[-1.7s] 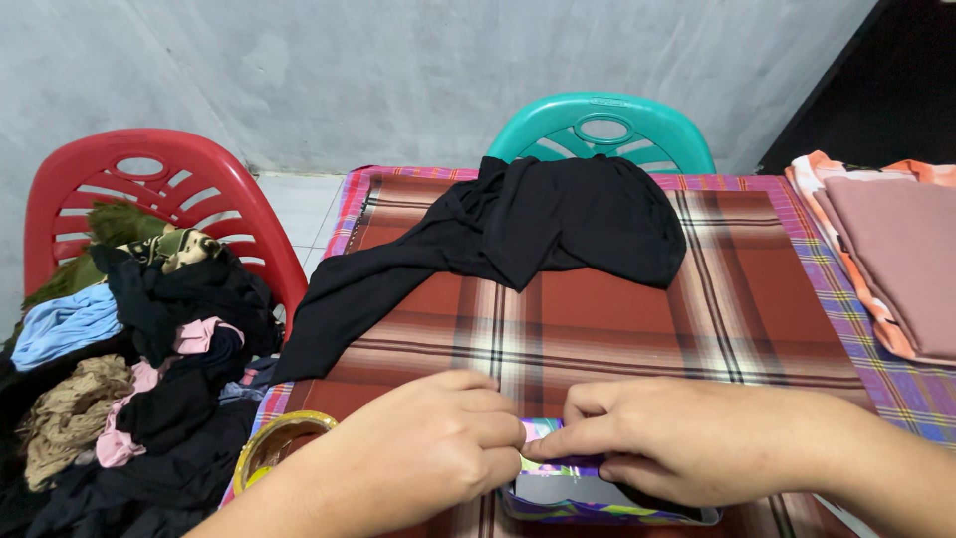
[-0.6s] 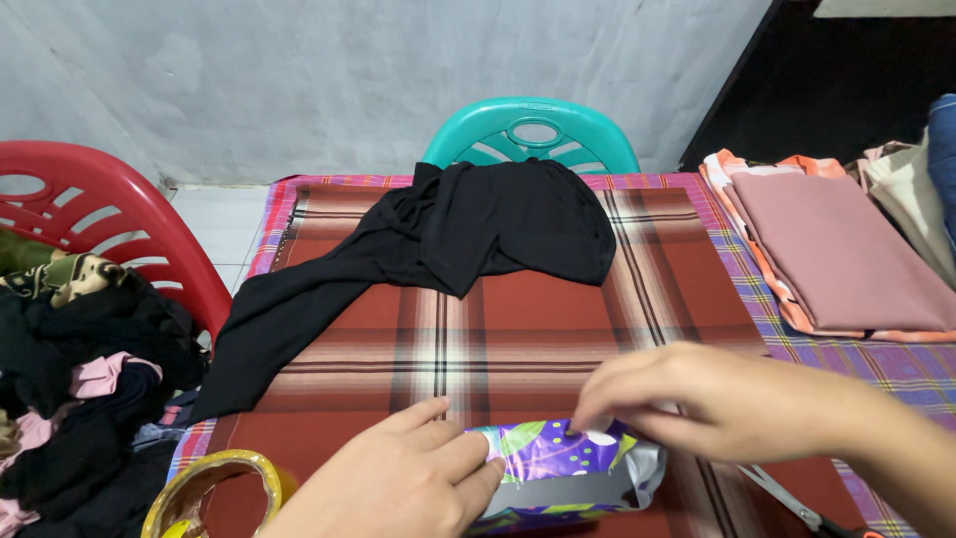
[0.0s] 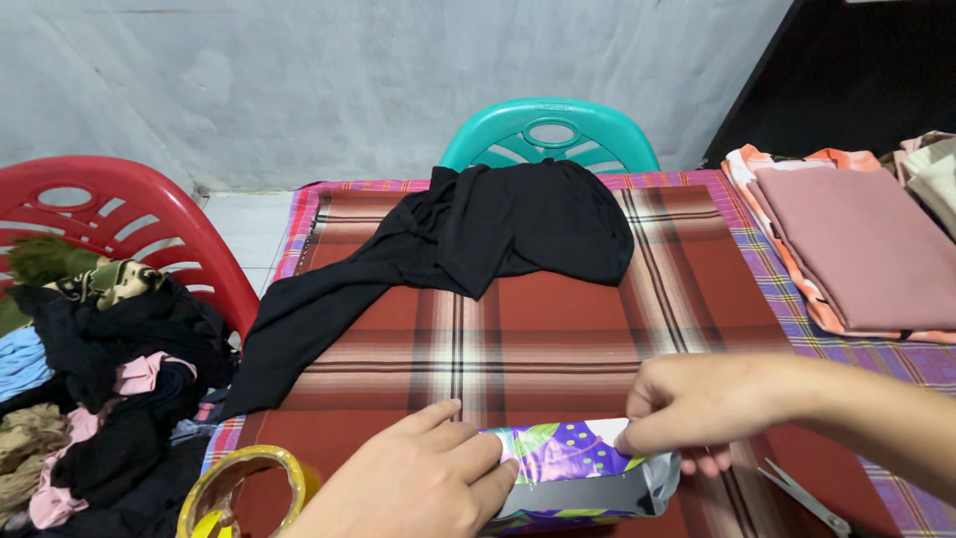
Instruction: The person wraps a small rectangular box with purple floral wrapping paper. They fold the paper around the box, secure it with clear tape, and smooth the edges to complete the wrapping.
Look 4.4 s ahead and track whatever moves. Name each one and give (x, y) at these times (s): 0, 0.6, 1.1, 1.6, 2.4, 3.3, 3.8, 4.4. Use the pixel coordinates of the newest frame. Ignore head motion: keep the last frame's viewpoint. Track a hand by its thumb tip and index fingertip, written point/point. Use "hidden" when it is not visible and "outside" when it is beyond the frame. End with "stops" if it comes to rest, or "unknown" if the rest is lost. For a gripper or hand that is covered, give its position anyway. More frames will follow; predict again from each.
left hand: (485, 502)/(497, 469) (483, 506)/(500, 468) (482, 504)/(492, 470) (490, 505)/(505, 465) outside/(504, 469) outside/(494, 481) outside/(488, 488) outside/(488, 488)
right hand: (620, 450)/(667, 472) (624, 456)/(672, 473) (693, 422)/(645, 412) (672, 458)/(643, 438) (679, 428)/(646, 416) (686, 470)/(650, 460) (687, 475)/(679, 457) (685, 489)/(640, 459)

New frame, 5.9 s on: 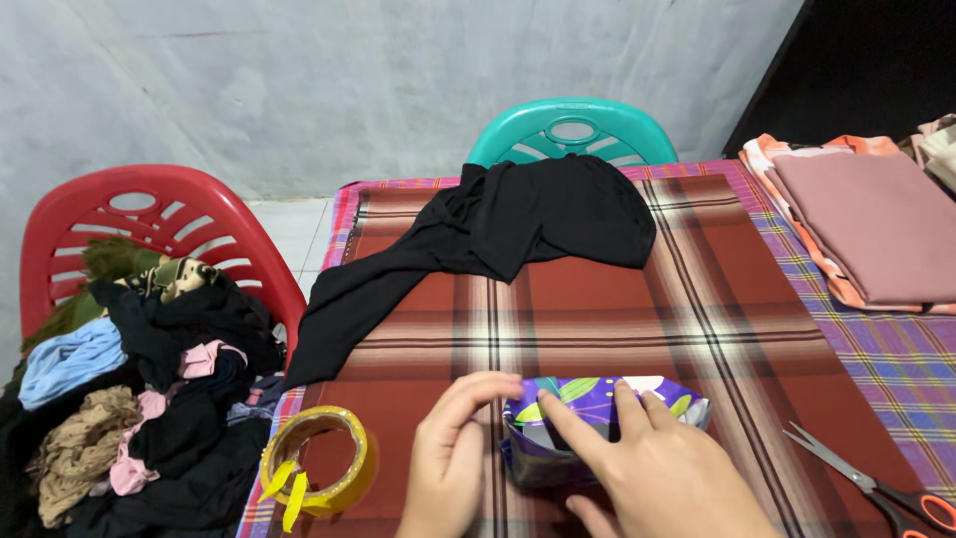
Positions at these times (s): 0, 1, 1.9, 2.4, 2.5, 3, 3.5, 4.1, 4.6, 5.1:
box in purple floral wrapping paper: (597, 427) (608, 434) (610, 451) (605, 451) (603, 454) (612, 441) (614, 452) stops
left hand: (477, 421)/(514, 385) (500, 414)/(520, 418) (499, 424)/(523, 428) (584, 493)/(557, 465) (575, 482)/(554, 469) (571, 466)/(556, 452) (575, 474)/(559, 464) (574, 467)/(556, 451) (572, 460)/(555, 451) (576, 459)/(555, 452)
right hand: (580, 505)/(554, 389) (595, 478)/(569, 426) (584, 502)/(592, 432) (638, 499)/(603, 434) (656, 494)/(619, 441) (664, 456)/(668, 440) (675, 446)/(722, 447) (677, 420)/(700, 391) (651, 445)/(646, 384) (672, 425)/(662, 379)

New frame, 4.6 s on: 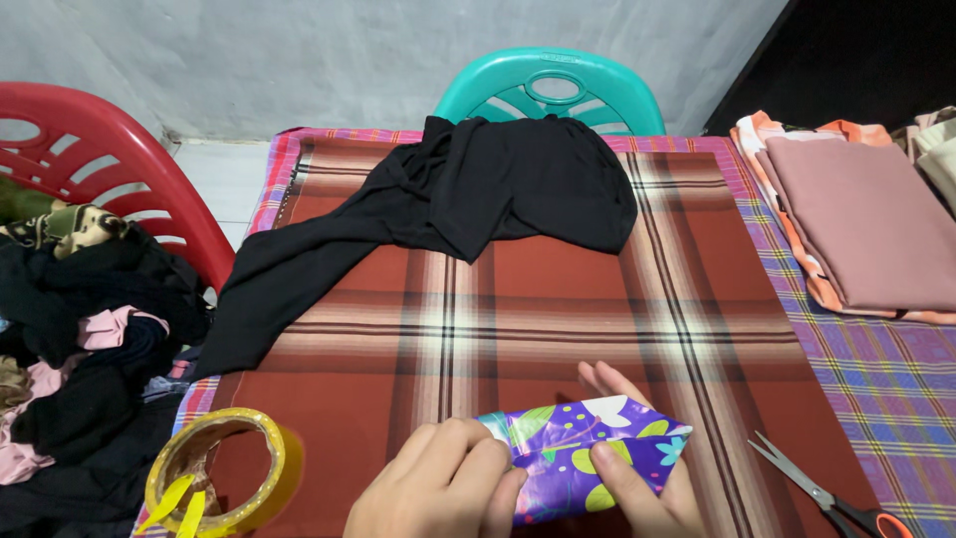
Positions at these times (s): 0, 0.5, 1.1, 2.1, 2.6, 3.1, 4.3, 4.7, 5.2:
box in purple floral wrapping paper: (569, 460) (562, 458) (544, 425) (550, 433) (551, 433) (551, 446) (550, 428) stops
left hand: (514, 471)/(497, 461) (519, 468)/(496, 460) (502, 478)/(504, 450) (534, 537)/(559, 491) outside/(557, 490) outside/(556, 516) outside outside outside/(543, 531)
right hand: (601, 446)/(602, 376) (625, 425)/(619, 372) (588, 367)/(558, 328) (536, 338)/(501, 327) outside/(556, 442) (543, 536)/(553, 451) (553, 534)/(545, 468) outside/(534, 471) outside/(534, 488)

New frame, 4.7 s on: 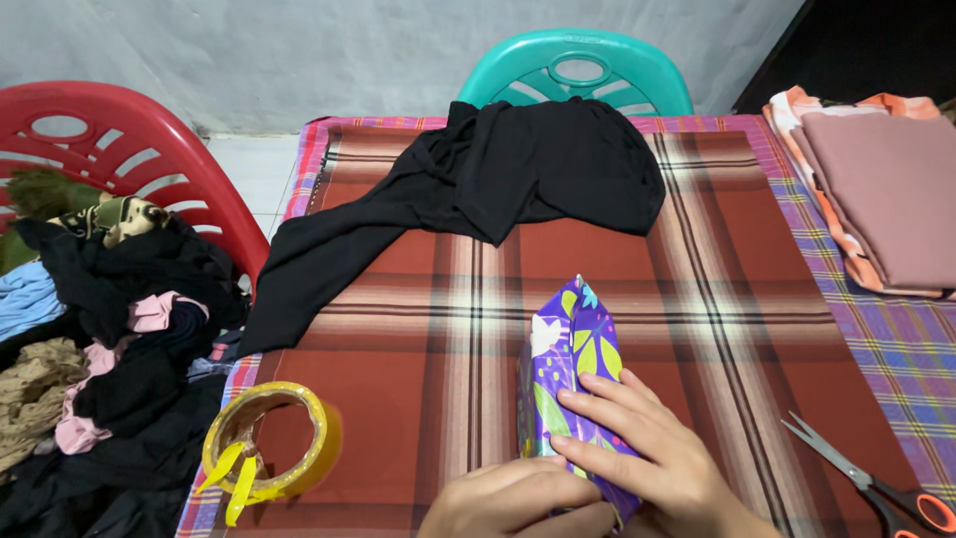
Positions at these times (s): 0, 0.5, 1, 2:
left hand: outside/(595, 517) (578, 524)/(571, 492) (586, 498)/(571, 481) (592, 472)/(572, 473)
right hand: (581, 505)/(561, 437) (577, 512)/(561, 452) (582, 491)/(558, 452) (615, 473)/(622, 481)

